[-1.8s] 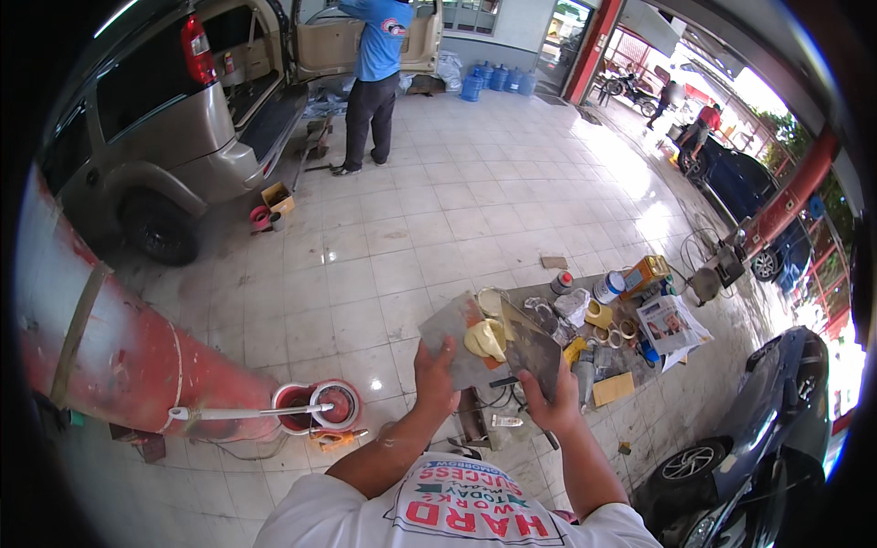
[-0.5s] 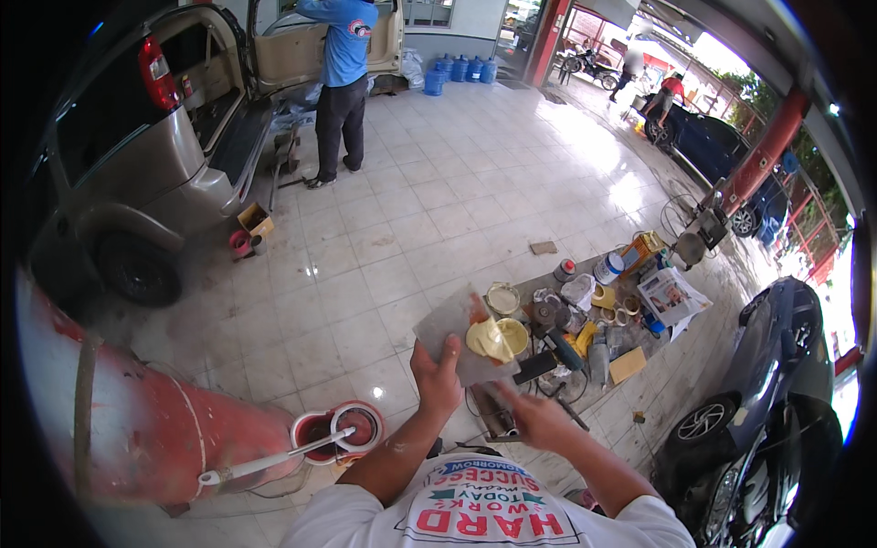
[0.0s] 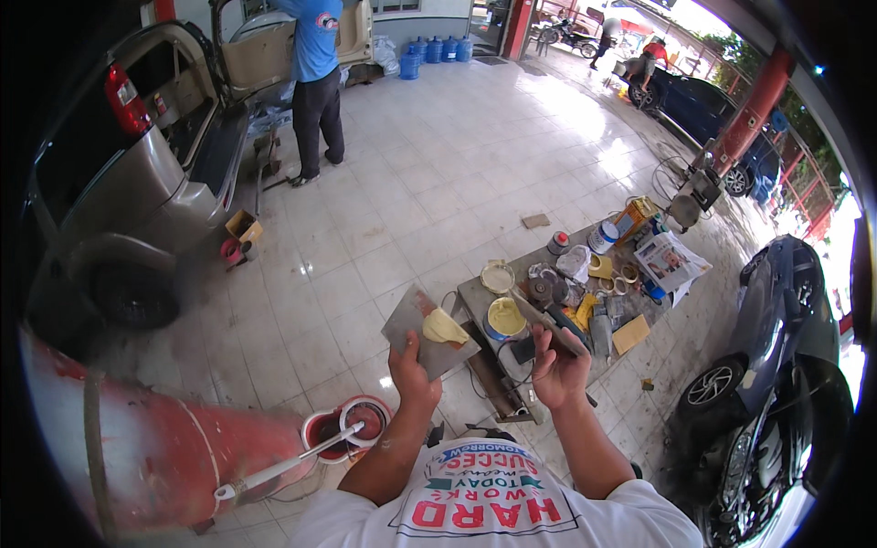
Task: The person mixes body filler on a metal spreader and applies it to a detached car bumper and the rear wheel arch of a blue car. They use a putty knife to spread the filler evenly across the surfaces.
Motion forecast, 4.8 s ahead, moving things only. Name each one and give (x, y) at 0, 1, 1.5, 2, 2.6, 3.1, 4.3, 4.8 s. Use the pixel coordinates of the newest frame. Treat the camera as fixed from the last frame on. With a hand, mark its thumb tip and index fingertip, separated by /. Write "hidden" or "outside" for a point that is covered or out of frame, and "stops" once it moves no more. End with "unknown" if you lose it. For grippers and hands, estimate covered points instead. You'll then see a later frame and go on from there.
large metal mixing plate with yellow filler: (430, 333) (448, 326) (409, 385) (399, 414) (466, 483) (490, 530) outside outside
metal putty spreader blade: (544, 325) (508, 358) (413, 349) (392, 370) (433, 460) (449, 530) outside outside
small white hardener tube: (544, 392) (544, 392) (544, 392) (544, 392) (529, 370) (509, 505) outside outside
left hand: (410, 330)/(407, 316) (423, 330)/(432, 312) (399, 384)/(422, 376) (389, 403)/(388, 390) (450, 489)/(442, 478) (481, 540)/(469, 529) outside outside
right hand: (566, 331)/(548, 317) (513, 364)/(525, 345) (407, 363)/(413, 357) (501, 398)/(507, 409) (520, 380)/(521, 374) (508, 486)/(491, 489) (578, 538)/outside (579, 534)/(568, 541)

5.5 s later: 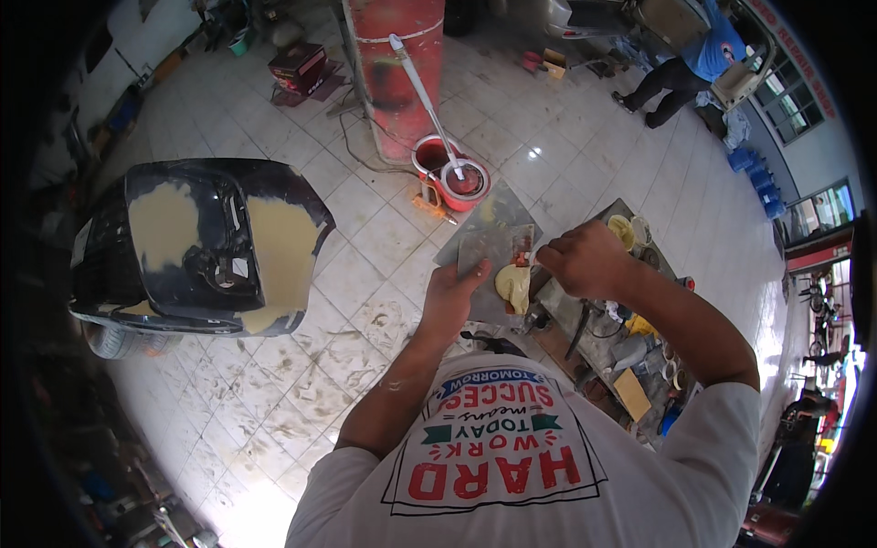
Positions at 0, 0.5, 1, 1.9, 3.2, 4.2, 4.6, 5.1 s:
large metal mixing plate with yellow filler: (493, 271) (506, 291) (486, 331) (462, 319) (383, 346) (346, 385) (348, 386) (398, 374)
metal putty spreader blade: (497, 212) (513, 236) (482, 277) (485, 247) (444, 343) (431, 357) (424, 363) (440, 304)
small white hardener tube: (539, 256) (554, 274) (555, 297) (585, 307) hidden hidden hidden hidden
left hand: (483, 260)/(492, 258) (500, 282)/(497, 277) (471, 321)/(470, 319) (447, 322)/(445, 314) (362, 353)/(345, 331) (346, 399)/(308, 378) (348, 406)/(308, 388) (374, 377)/(357, 356)
right hand: (559, 270)/(558, 260) (563, 283)/(560, 272) (556, 303)/(556, 294) (494, 272)/(483, 258) (474, 365)/(439, 359) (460, 375)/(414, 391) (458, 380)/(413, 393) (470, 312)/(429, 325)

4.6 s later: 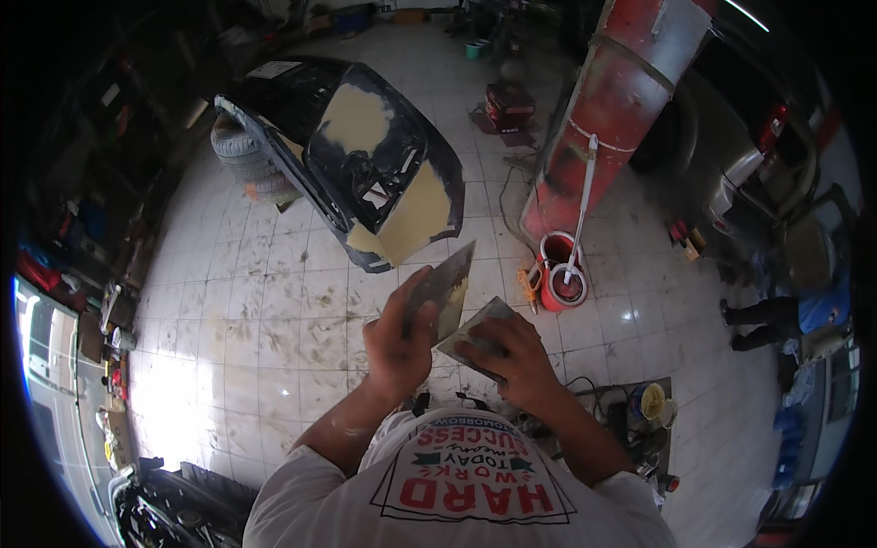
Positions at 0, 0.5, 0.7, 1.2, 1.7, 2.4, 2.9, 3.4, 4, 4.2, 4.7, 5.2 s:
large metal mixing plate with yellow filler: (441, 292) (449, 338) (461, 334) (421, 276) (442, 318) (483, 312) (461, 330) (440, 296) (459, 295) (432, 279) (447, 320) (486, 331)
metal putty spreader blade: (480, 337) (512, 320) (515, 311) (481, 347) (511, 353) (496, 347) (507, 334) (489, 359) (487, 331) (481, 347) (517, 351) (525, 326)
left hand: (426, 305)/(418, 269) (434, 324)/(433, 304) (450, 338)/(449, 308) (416, 284)/(404, 253) (426, 314)/(420, 296) (471, 333)/(474, 302) (442, 310)/(448, 296) (437, 299)/(431, 271) (447, 308)/(445, 273) (424, 286)/(416, 257) (430, 316)/(426, 299) (472, 339)/(470, 311)
right hand: (486, 371)/(458, 347) (523, 344)/(496, 325) (527, 344)/(498, 321) (492, 386)/(473, 370) (507, 363)/(515, 327) (502, 382)/(475, 361) (514, 362)/(492, 339) (497, 382)/(472, 361) (499, 370)/(467, 347) (484, 388)/(460, 369) (514, 368)/(517, 329) (534, 362)/(506, 337)

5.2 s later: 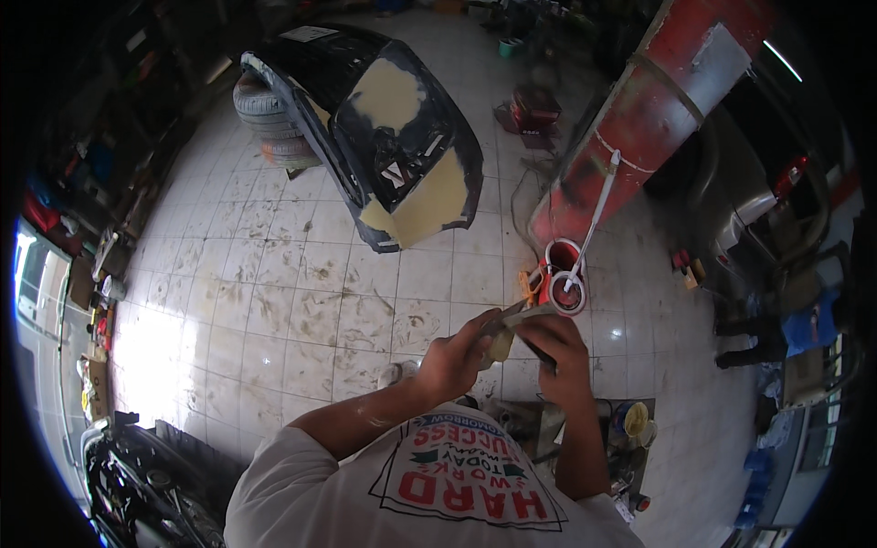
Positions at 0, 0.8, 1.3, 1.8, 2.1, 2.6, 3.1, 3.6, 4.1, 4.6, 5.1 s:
large metal mixing plate with yellow filler: (499, 326) (460, 311) (495, 294) (479, 290) (480, 315) (502, 299) (480, 317) (463, 299) (364, 294) (206, 318) (134, 328)
metal putty spreader blade: (536, 326) (539, 328) (511, 333) (494, 351) (531, 318) (513, 339) (532, 319) (506, 348) (416, 355) (283, 266) (177, 322)
left hand: (483, 332)/(485, 303) (455, 305)/(453, 280) (481, 309)/(488, 274) (465, 292)/(464, 253) (466, 294)/(471, 275) (487, 317)/(491, 278) (466, 298)/(468, 278) (452, 292)/(451, 270) (350, 306)/(335, 275) (200, 319)/(189, 301) (137, 332)/(123, 320)
right hand: (539, 364)/(517, 335) (535, 360)/(515, 333) (512, 384)/(486, 359) (495, 386)/(473, 361) (517, 359)/(507, 331) (513, 379)/(492, 351) (538, 344)/(530, 311) (509, 363)/(496, 331) (438, 386)/(400, 375) (311, 302)/(269, 299) (196, 334)/(171, 337)

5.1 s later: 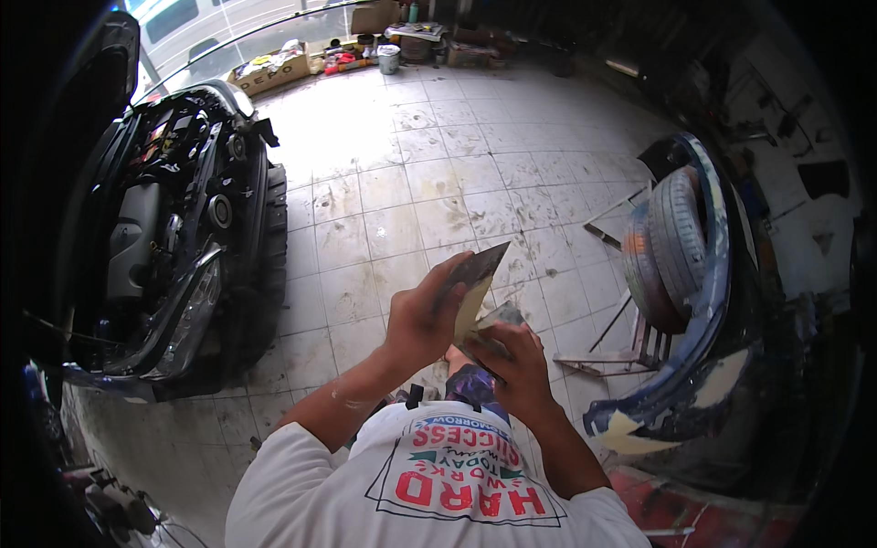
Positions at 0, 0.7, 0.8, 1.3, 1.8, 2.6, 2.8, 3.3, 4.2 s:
large metal mixing plate with yellow filler: (471, 288) (417, 124) (412, 132) (407, 20) (403, 4) outside outside outside outside
metal putty spreader blade: (495, 333) (452, 118) (442, 114) (426, 40) (419, 4) outside outside outside outside
left hand: (466, 292)/(472, 255) (400, 114)/(395, 110) (398, 121)/(393, 119) (403, 27)/(397, 14) (394, 0)/(391, 2) outside outside outside outside
right hand: (491, 366)/(474, 337) (460, 148)/(450, 115) (459, 135)/(437, 115) (433, 54)/(415, 46) (428, 17)/(416, 2) outside outside outside outside

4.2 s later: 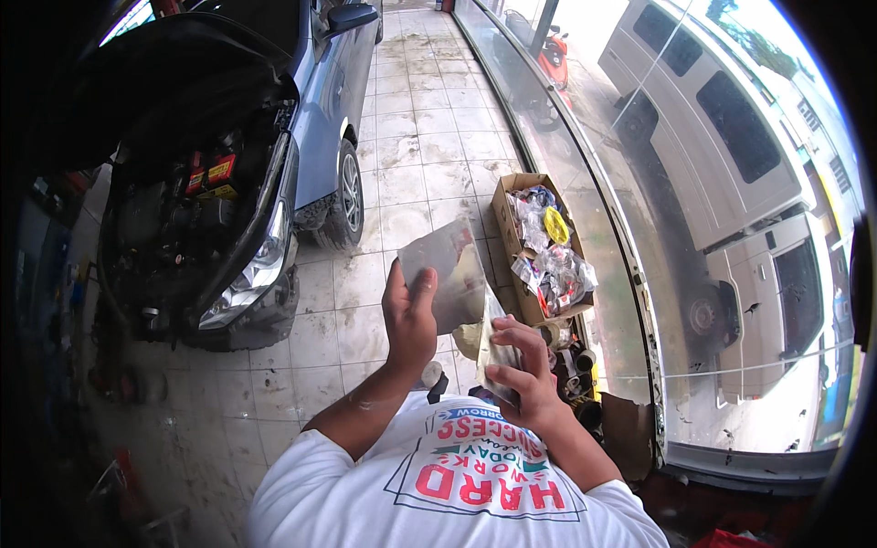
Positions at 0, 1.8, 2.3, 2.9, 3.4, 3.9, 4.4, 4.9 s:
large metal mixing plate with yellow filler: (444, 277) (419, 101) (407, 81) (391, 129) (372, 160) (361, 166) (380, 161) (373, 149)
metal putty spreader blade: (496, 345) (462, 106) (425, 87) (407, 117) (387, 152) (391, 164) stops
left hand: (434, 274)/(433, 254) (407, 101)/(404, 103) (411, 86)/(400, 81) (382, 128)/(378, 133) (371, 163)/(364, 162) (361, 168)/(353, 170) (380, 163)/(375, 163) (374, 154)/(365, 152)
right hand: (486, 379)/(476, 359) (466, 122)/(452, 99) (439, 101)/(422, 93) (420, 126)/(400, 123) (401, 159)/(388, 159) (404, 168)/(393, 165) stops

